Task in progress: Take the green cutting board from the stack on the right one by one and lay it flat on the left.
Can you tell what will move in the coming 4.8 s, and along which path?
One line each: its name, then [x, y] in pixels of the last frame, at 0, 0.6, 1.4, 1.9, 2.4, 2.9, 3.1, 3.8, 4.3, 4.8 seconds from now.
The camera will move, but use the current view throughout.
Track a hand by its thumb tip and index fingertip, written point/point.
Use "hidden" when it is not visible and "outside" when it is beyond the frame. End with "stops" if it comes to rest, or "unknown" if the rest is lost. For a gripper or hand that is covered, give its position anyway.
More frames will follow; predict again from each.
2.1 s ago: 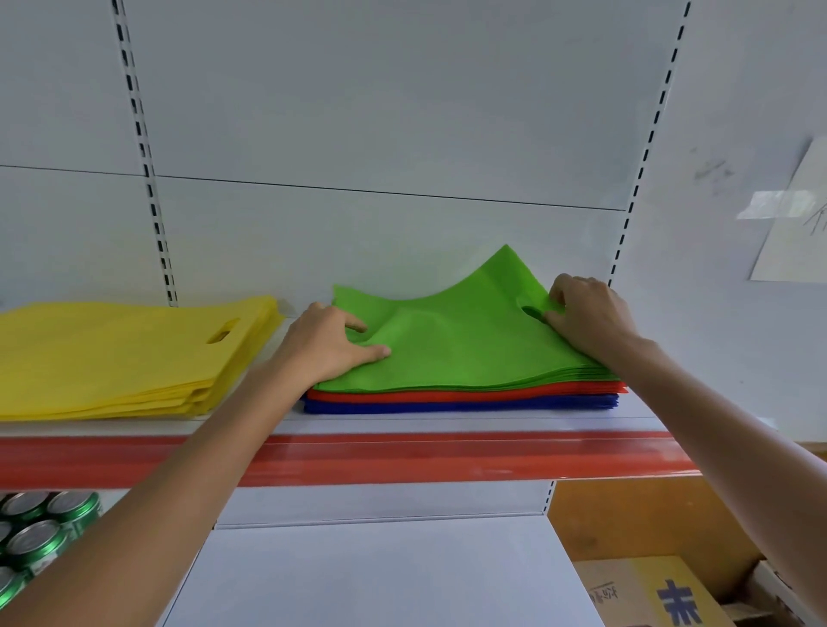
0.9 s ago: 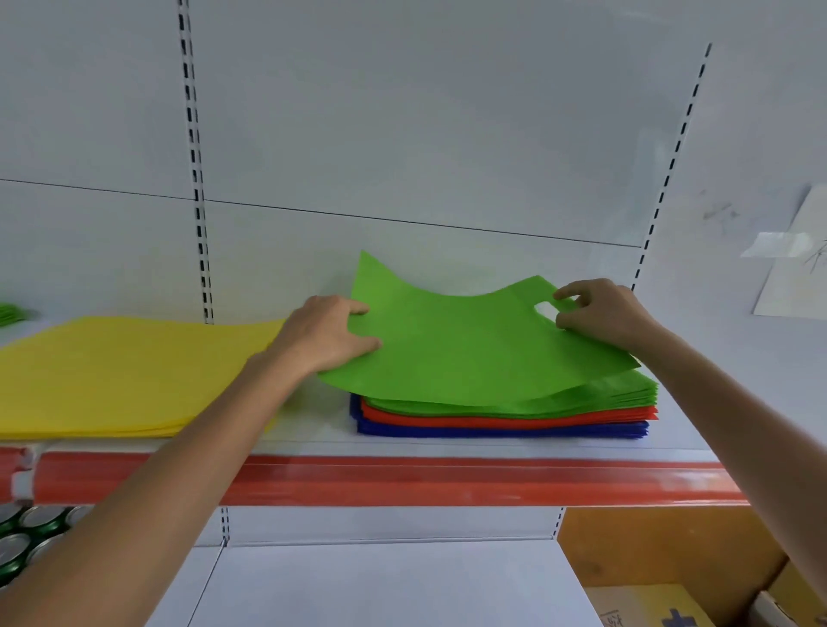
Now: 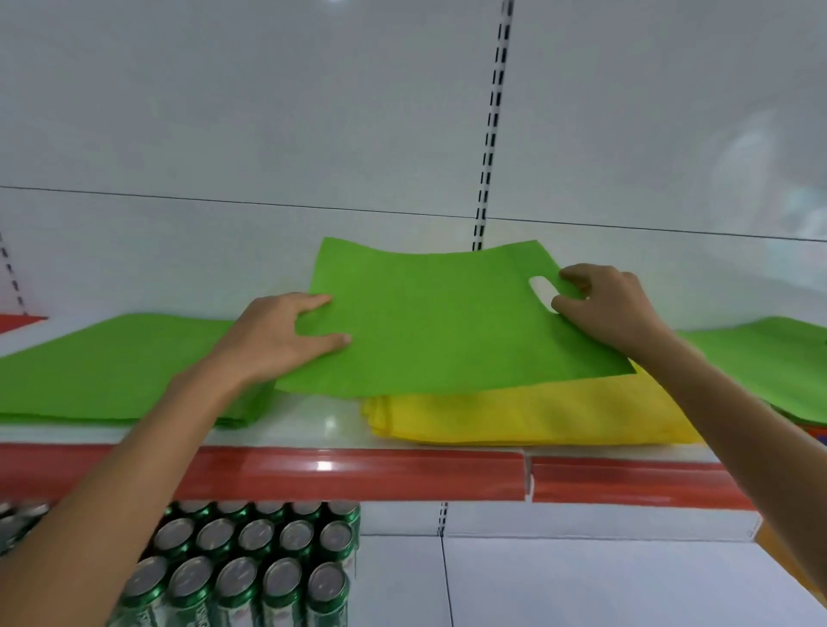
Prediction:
green flat bag with cut-out handle: [442, 321] [241, 351] [227, 369] [220, 353] stops
green flat bag with cut-out handle: [773, 362] [773, 362] [773, 362] [773, 362] [773, 362] [773, 362] [773, 362] [695, 376] [703, 373] [704, 373]
left hand: [350, 337]/[333, 287] [53, 351]/[60, 311] [31, 373]/[42, 344] [61, 319]/[76, 291] [375, 332]/[373, 303] [510, 329]/[488, 299] [564, 318]/[533, 294] [726, 383]/[657, 357] [724, 379]/[681, 350] [721, 374]/[685, 362]
right hand: [551, 297]/[558, 269] [283, 330]/[306, 302] [242, 368]/[266, 354] [254, 316]/[265, 304] [574, 339]/[584, 316] [733, 347]/[736, 321] [764, 339]/[762, 315] outside outside outside

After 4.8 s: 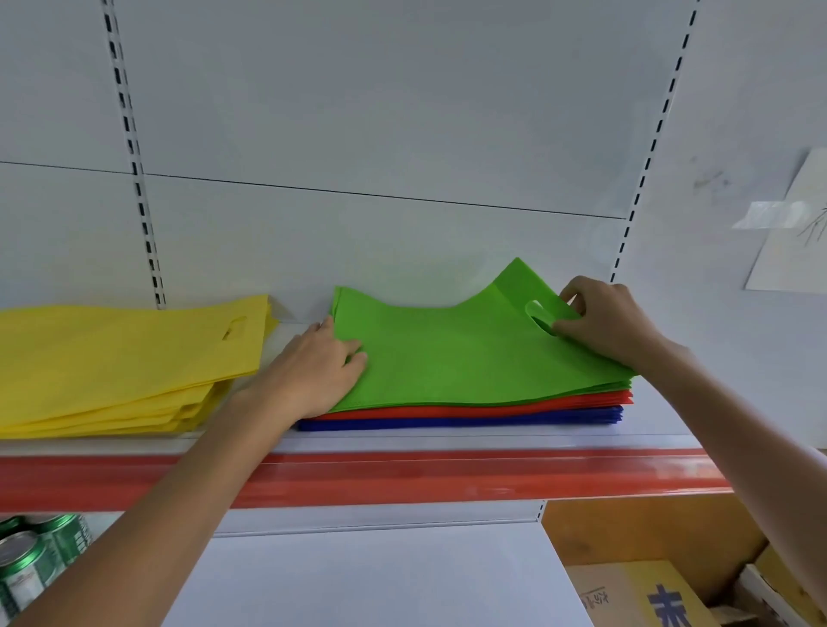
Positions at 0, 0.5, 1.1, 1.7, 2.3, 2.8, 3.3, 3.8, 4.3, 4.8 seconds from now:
green flat bag with cut-out handle: [452, 349] [453, 350] [456, 348] [423, 285] [175, 292] outside outside outside outside outside
left hand: [365, 347]/[361, 335] [374, 357]/[362, 332] [376, 360]/[365, 323] [288, 253]/[277, 202] outside outside outside outside outside outside
right hand: [552, 322]/[558, 298] [554, 326]/[559, 303] [546, 320]/[552, 286] [514, 256]/[518, 225] [159, 264]/[193, 235] outside outside outside outside [238, 307]/[268, 284]

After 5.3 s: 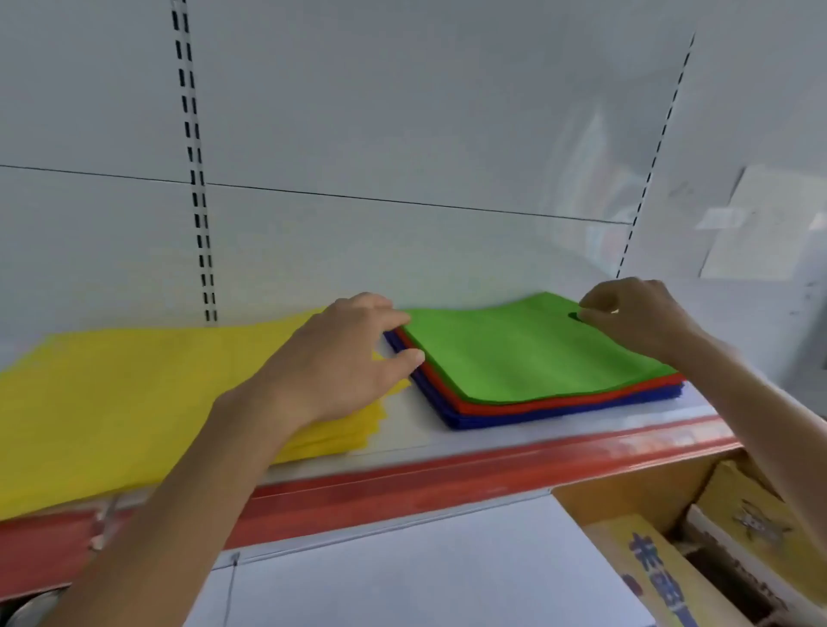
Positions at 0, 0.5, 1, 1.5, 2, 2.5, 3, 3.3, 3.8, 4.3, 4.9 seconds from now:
green flat bag with cut-out handle: [523, 349] [523, 349] [529, 344] [537, 343] [549, 339] [566, 305] [234, 315] [7, 341] outside outside outside
left hand: [427, 343]/[420, 300] [501, 338]/[453, 308] [483, 342]/[443, 322] [492, 340]/[449, 331] [504, 345]/[468, 325] [493, 284]/[462, 232] [122, 316]/[99, 237] outside outside outside outside
right hand: [584, 312]/[582, 309] [609, 302]/[611, 292] [595, 305]/[598, 314] [601, 305]/[606, 302] [604, 310]/[608, 281] [619, 263]/[613, 238] [408, 274]/[415, 244] [256, 284]/[272, 253] outside outside outside

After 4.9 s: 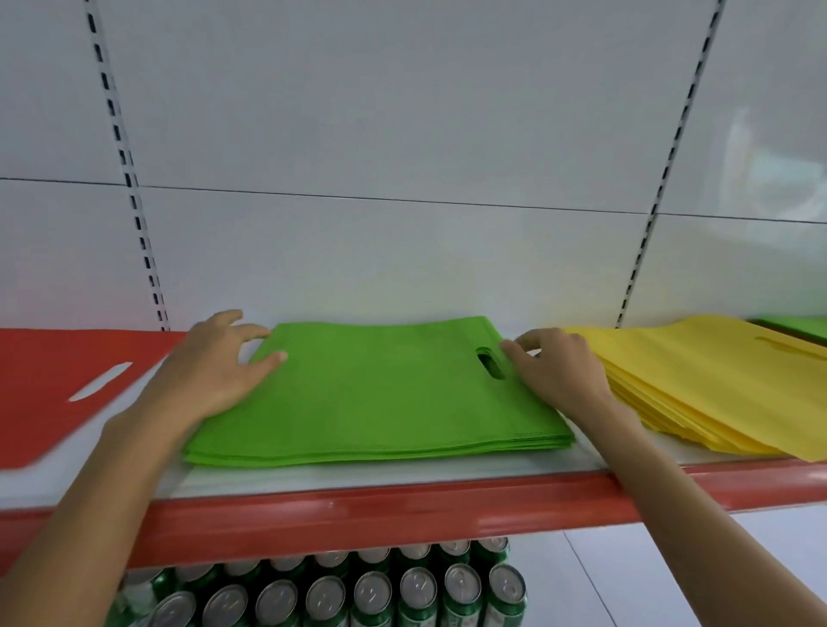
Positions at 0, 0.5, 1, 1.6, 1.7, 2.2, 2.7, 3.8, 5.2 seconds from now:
green flat bag with cut-out handle: [799, 327] [799, 327] [799, 327] [799, 327] [799, 327] [790, 347] [794, 351] [606, 315] [398, 361]
left hand: [285, 357]/[273, 332] [604, 361]/[568, 321] outside outside outside outside outside [657, 323]/[616, 294] [272, 386]/[255, 367]
right hand: [501, 336]/[507, 341] [727, 314]/[720, 291] outside outside outside outside outside outside [492, 363]/[510, 367]

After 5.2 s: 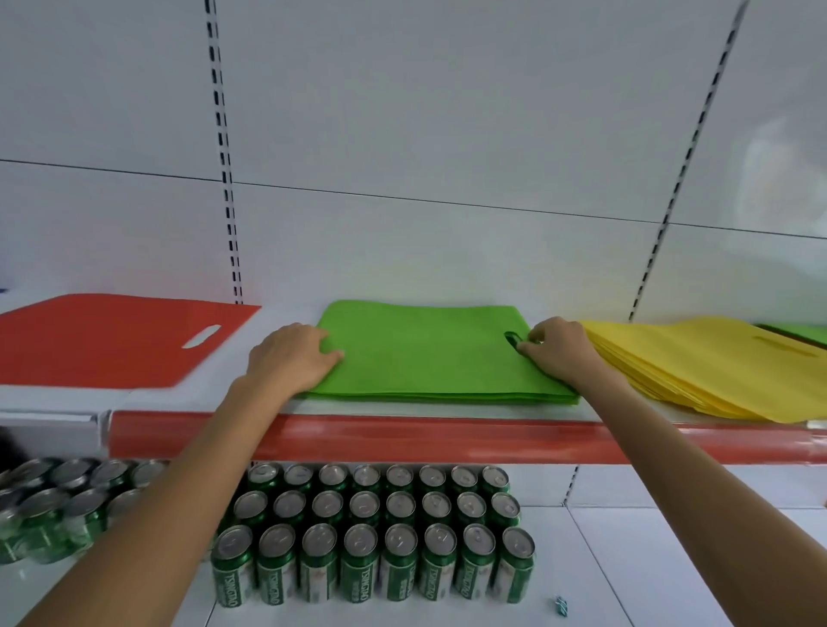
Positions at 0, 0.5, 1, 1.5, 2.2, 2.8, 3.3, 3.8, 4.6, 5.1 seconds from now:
green flat bag with cut-out handle: [426, 349] [386, 328] stops
green flat bag with cut-out handle: [799, 332] [799, 332] [799, 332] [799, 332] [799, 332] [746, 356] [758, 356] [773, 355] [804, 355] outside
left hand: [342, 347]/[325, 334] [469, 330]/[451, 307] [769, 365]/[729, 340] outside outside outside outside outside outside outside
right hand: [516, 341]/[531, 347] [606, 318]/[606, 299] outside outside outside outside outside outside outside outside

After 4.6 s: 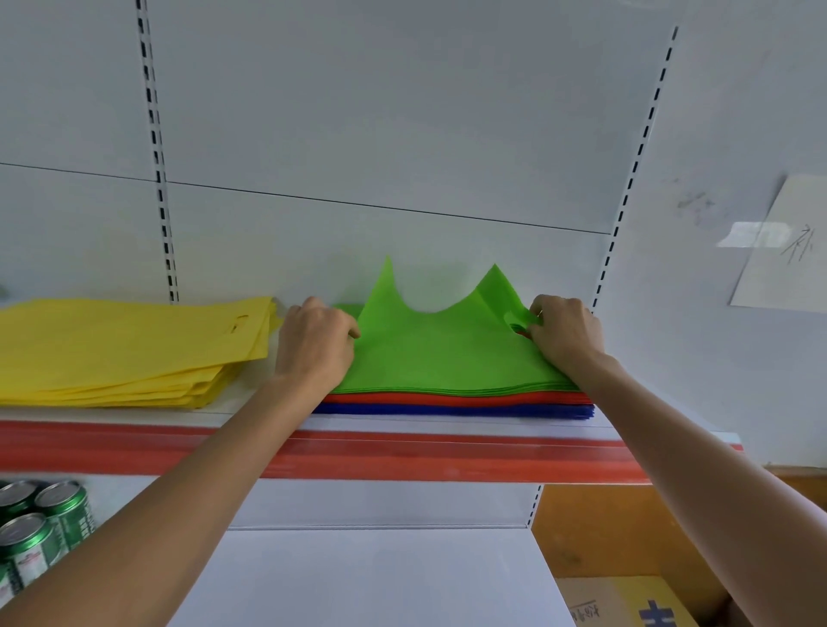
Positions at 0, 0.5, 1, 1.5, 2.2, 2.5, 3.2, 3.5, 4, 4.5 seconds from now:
green flat bag with cut-out handle: [442, 346] [447, 345] [339, 293] [118, 286] outside outside outside stops
left hand: [344, 328]/[358, 322] [358, 320]/[351, 306] [230, 271]/[214, 246] outside outside outside outside outside outside [106, 299]/[138, 283]
right hand: [540, 321]/[535, 313] [540, 315]/[525, 284] [441, 271]/[441, 245] [224, 264]/[249, 242] outside outside outside outside [125, 316]/[164, 298] [324, 322]/[345, 308]

